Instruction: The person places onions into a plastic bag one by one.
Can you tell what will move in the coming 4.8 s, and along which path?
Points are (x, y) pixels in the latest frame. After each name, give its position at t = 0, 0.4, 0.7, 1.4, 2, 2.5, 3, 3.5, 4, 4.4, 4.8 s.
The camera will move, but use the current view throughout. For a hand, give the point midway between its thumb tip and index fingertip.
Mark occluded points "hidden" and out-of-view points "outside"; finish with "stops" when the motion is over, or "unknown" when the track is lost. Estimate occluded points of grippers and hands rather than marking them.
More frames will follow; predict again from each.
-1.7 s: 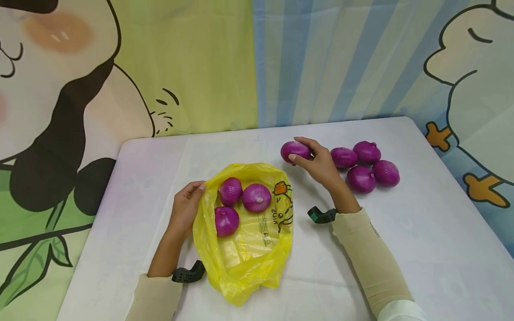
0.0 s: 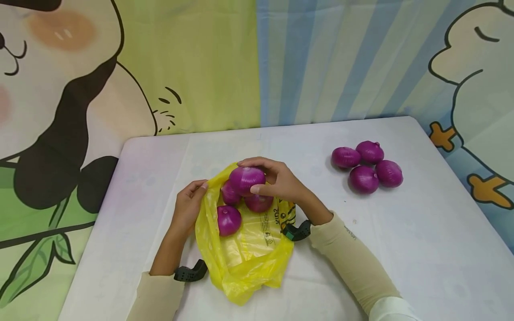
purple onion: (247, 181) (239, 195) (242, 209) (255, 229) stops
right hand: (243, 177) (233, 194) (232, 195) (237, 189) (245, 184) (262, 175) (283, 170) (300, 172) (330, 173) (356, 169) (366, 167)

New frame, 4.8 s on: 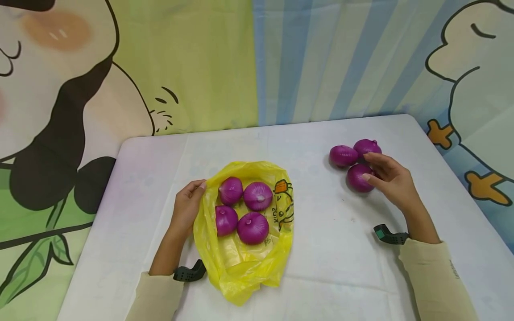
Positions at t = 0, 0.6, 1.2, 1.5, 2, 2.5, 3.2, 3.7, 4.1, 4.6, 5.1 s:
purple onion: (361, 177) (361, 175) (359, 178) (360, 179) (352, 180) (339, 178) (307, 173) (278, 173) (259, 177) (247, 186) (249, 211)
right hand: (364, 166) (354, 167) (352, 173) (352, 176) (346, 175) (332, 177) (300, 172) (270, 173) (250, 179) (234, 187) (233, 195)

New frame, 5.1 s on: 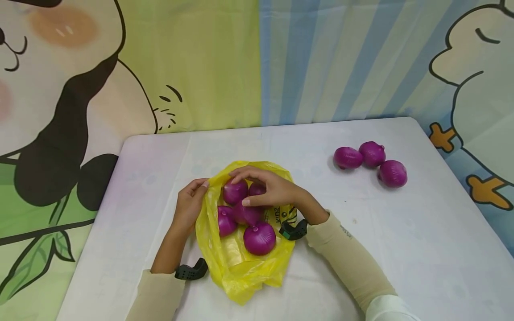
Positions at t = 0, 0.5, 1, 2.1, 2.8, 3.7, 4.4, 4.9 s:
purple onion: (348, 158) (348, 158) (348, 158) (348, 158) (348, 158) (341, 157) (334, 156) (328, 154)
right hand: (236, 194) (244, 190) (260, 182) (314, 155) (348, 143) (342, 143) (335, 150) (328, 149)

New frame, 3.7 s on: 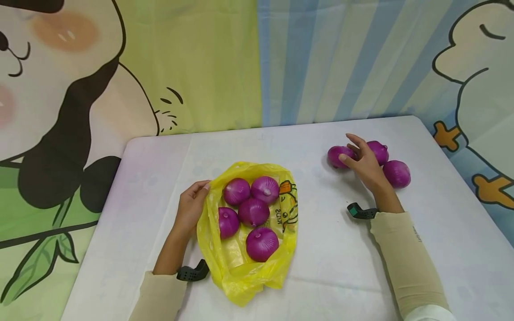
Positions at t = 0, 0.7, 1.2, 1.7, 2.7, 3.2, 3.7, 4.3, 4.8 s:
purple onion: (341, 157) (334, 156) (328, 154) (314, 154) (269, 163) (245, 181) (235, 193) (230, 203) (230, 203)
right hand: (343, 143) (336, 150) (329, 149) (316, 150) (269, 159) (246, 177) (231, 191) (236, 187) (249, 180)

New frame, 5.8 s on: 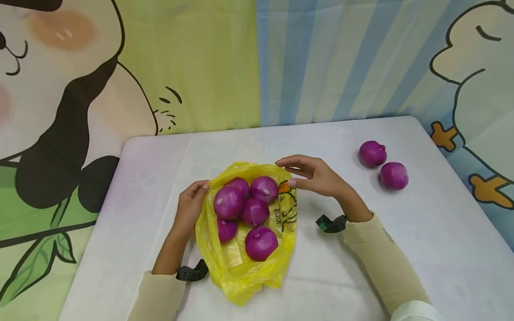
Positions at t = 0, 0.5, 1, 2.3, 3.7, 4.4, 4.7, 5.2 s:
purple onion: (394, 176) (394, 176) (394, 176) (394, 176) (390, 167) (353, 166) (328, 169) (298, 171)
right hand: (282, 174) (308, 173) (346, 167) (403, 156) (389, 156) (350, 158) (324, 162) (294, 165)

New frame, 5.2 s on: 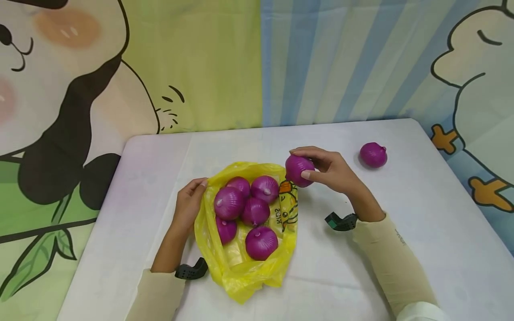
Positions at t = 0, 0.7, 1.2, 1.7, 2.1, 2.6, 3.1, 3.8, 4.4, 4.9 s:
purple onion: (300, 170) (258, 179) (250, 180) stops
right hand: (295, 165) (253, 175) (242, 176) (239, 173) (246, 167) (267, 157) (294, 148) (361, 135) (384, 137) (378, 136)

